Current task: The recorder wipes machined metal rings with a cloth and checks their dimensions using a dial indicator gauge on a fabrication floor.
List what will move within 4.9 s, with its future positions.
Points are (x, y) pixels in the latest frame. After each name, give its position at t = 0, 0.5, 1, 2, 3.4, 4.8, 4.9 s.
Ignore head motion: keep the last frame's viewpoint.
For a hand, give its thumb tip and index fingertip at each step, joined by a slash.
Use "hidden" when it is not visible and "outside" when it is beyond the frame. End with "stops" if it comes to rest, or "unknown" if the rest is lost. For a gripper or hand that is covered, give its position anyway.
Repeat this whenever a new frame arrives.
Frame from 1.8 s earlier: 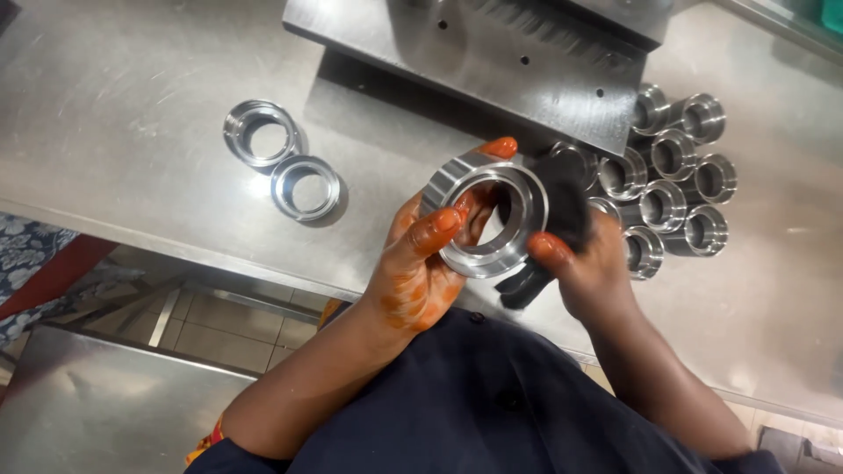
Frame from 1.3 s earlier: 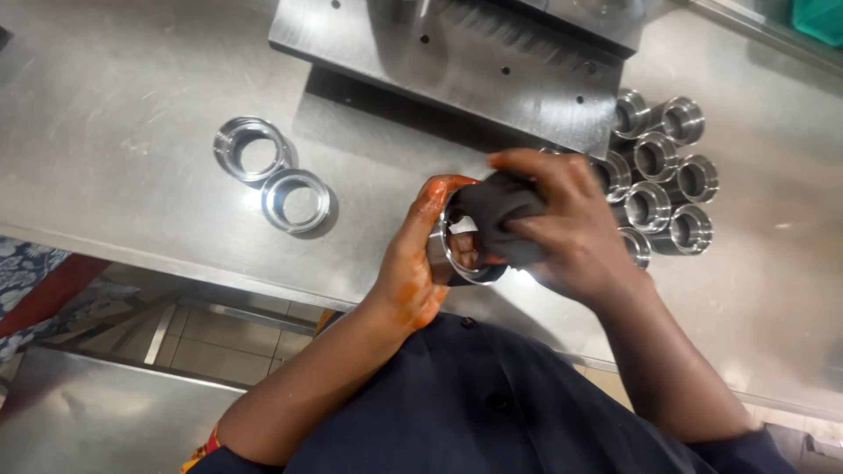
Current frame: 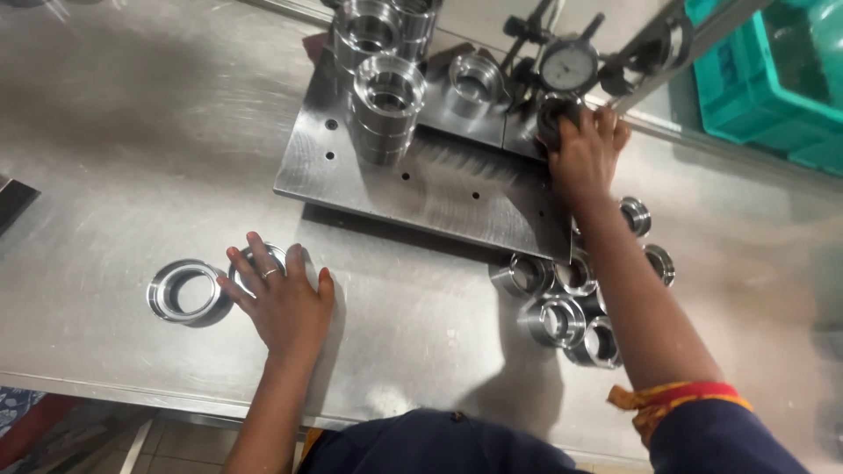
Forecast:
dark cloth: (553, 125) (567, 134) (545, 117) (548, 316) (523, 322) (555, 117) (539, 115)
machined steel ring: (561, 113) (565, 116) (551, 106) (491, 283) stops
machined steel ring: (294, 325) (294, 325) (294, 325) (470, 323) (471, 366) (564, 107) (555, 104)
left hand: (325, 271)/(294, 250) (322, 273)/(297, 252) (280, 305)/(215, 273) (464, 348)/(469, 302) (435, 346)/(461, 279) (275, 232)/(211, 194) (276, 229)/(213, 194)
right hand: (551, 152)/(563, 122) (573, 162)/(576, 133) (543, 146)/(553, 113) (519, 303)/(548, 307) (499, 334)/(503, 306) (556, 148)/(557, 115) (552, 127)/(557, 112)

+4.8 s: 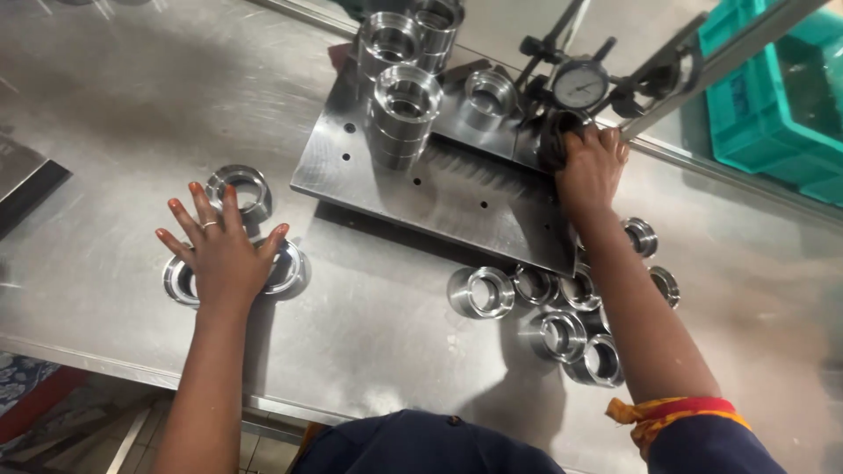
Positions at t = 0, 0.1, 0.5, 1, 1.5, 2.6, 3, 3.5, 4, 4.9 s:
dark cloth: (558, 138) (544, 136) (541, 132) (519, 355) (555, 299) (525, 316) (520, 314) (480, 304) (514, 235) (558, 135)
machined steel ring: (566, 129) (559, 126) (538, 209) (507, 333) stops
machined steel ring: (278, 267) (278, 267) (278, 267) (279, 262) (470, 324) (479, 366) (461, 353) (444, 339) (497, 235) (563, 130)
left hand: (284, 230)/(226, 190) (285, 228)/(228, 190) (287, 227)/(245, 202) (298, 282)/(270, 274) (472, 349)/(465, 285) (479, 387)/(472, 283) (425, 336)/(463, 273) (397, 294)/(436, 286) (395, 282)/(362, 234) (255, 276)/(220, 251)
right hand: (559, 168)/(560, 136) (556, 148)/(561, 134) (553, 147)/(560, 136) (534, 378)/(523, 353) (647, 370)/(588, 287) (511, 346)/(517, 300) (510, 340)/(514, 299) (467, 343)/(466, 310) (514, 262)/(516, 246) (533, 150)/(557, 142)

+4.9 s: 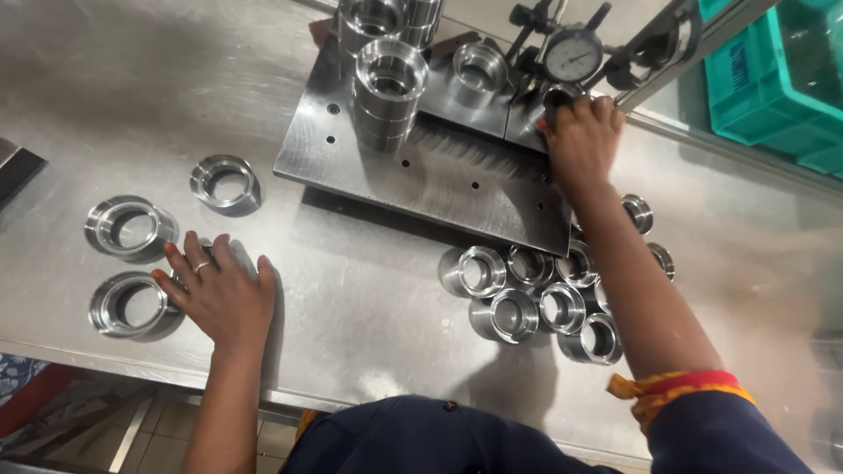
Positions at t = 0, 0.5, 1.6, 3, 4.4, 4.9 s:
dark cloth: (558, 108) (544, 102) (475, 268) (509, 344) (538, 102) (556, 226)
machined steel ring: (564, 103) hidden (456, 296) stops
machined steel ring: (211, 261) (211, 261) (493, 356) (491, 317) (550, 91) (545, 223)
left hand: (258, 266)/(221, 242) (257, 265)/(225, 242) (479, 380)/(485, 346) (431, 293)/(458, 267) (203, 221)/(128, 198) (264, 278)/(219, 286)
right hand: (534, 125)/(558, 116) (521, 112)/(545, 111) (445, 320)/(455, 295) (503, 363)/(520, 331) (521, 105)/(539, 100) (544, 252)/(565, 243)

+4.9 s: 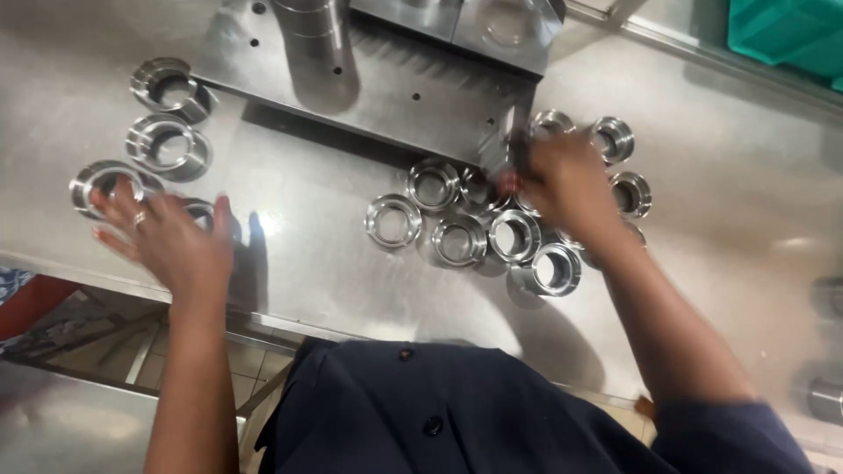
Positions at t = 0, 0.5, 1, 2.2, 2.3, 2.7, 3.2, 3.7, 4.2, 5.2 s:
dark cloth: (522, 155) (522, 269) (452, 217) (484, 299) (523, 264) (455, 292) (449, 230) (531, 41) (525, 32) (470, 285)
machined steel ring: (502, 147) (477, 274) hidden hidden hidden hidden hidden (487, 263) stops
machined steel ring: (204, 221) (328, 231) (467, 282) (430, 247) (445, 251) (412, 246) (431, 206) (539, 18) (539, 13) (442, 271)
left hand: (223, 206)/(178, 212) (365, 275)/(327, 197) (473, 327)/(488, 277) (368, 243)/(414, 229) (395, 243)/(438, 197) (358, 217)/(401, 208) (398, 186)/(417, 166) (177, 168)/(145, 146) (185, 142)/(143, 104) (168, 136)/(136, 95)
right hand: (507, 184)/(530, 175) (508, 289)/(510, 257) (444, 259)/(447, 243) (455, 321)/(486, 303) (476, 291)/(500, 249) (446, 305)/(454, 275) (450, 250)/(448, 225) (543, 75)/(532, 40) (521, 51)/(528, 18) (493, 299)/(475, 284)

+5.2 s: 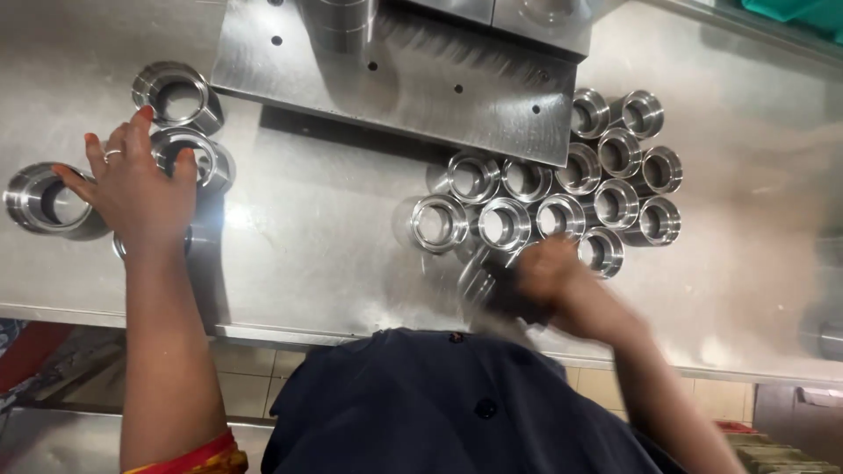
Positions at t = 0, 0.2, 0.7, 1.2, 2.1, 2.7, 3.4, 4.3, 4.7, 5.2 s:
dark cloth: (514, 290) (478, 296) (467, 269) (452, 287) (564, 345) (461, 312) (503, 262) (487, 253) (460, 252) (564, 26)
machined steel ring: (148, 242) (148, 242) (148, 242) (148, 242) (184, 237) (255, 250) (441, 286) (436, 263) (439, 222) outside
left hand: (185, 159)/(145, 119) (193, 158)/(157, 122) (423, 259)/(443, 245) (440, 286)/(441, 271) (235, 236)/(169, 231) (488, 328)/(466, 233) (466, 318)/(442, 207) (365, 222)/(413, 199) (381, 196)/(424, 179) (233, 127)/(176, 97)
right hand: (537, 302)/(520, 289) (501, 302)/(485, 292) (501, 279)/(493, 249) (460, 319)/(450, 286) (596, 365)/(524, 314) (451, 296)/(479, 230) (471, 253)/(471, 225) (467, 284)/(484, 261) (454, 271)/(465, 251) (567, 58)/(572, 34)

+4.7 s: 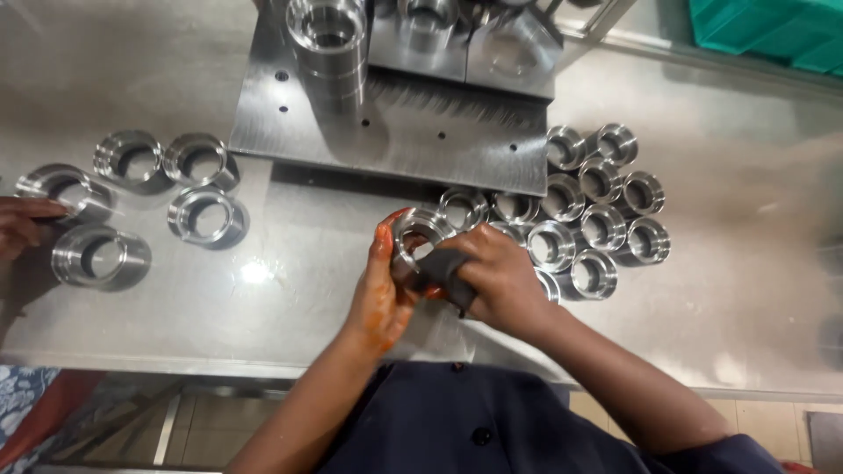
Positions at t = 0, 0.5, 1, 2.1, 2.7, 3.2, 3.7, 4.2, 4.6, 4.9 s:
dark cloth: (445, 273) (525, 70) (512, 66) (679, 210) (563, 327) (590, 321) (540, 344) (537, 283) (502, 314) (479, 302)
machined steel ring: (420, 244) (524, 47) (520, 43) hidden (704, 179) stops
machined steel ring: (204, 215) hidden hidden (248, 254) hidden hidden (700, 353) (579, 328) (549, 334) (505, 303)
left hand: (370, 227)/(409, 210) (237, 179)/(187, 157) (236, 183)/(187, 159) (272, 271)/(223, 272) (585, 342)/(548, 242) (602, 363)/(566, 252) (518, 308)/(525, 247) (445, 261)/(473, 244) (454, 266)/(478, 255) (408, 258)/(438, 252)
right hand: (442, 291)/(450, 271) (532, 96)/(533, 76) (516, 84)/(526, 70) (671, 185)/(689, 186) (574, 286)/(592, 241) (544, 327)/(566, 311) (523, 363)/(552, 331) (525, 300)/(541, 261) (523, 330)/(526, 312) (488, 317)/(482, 294)

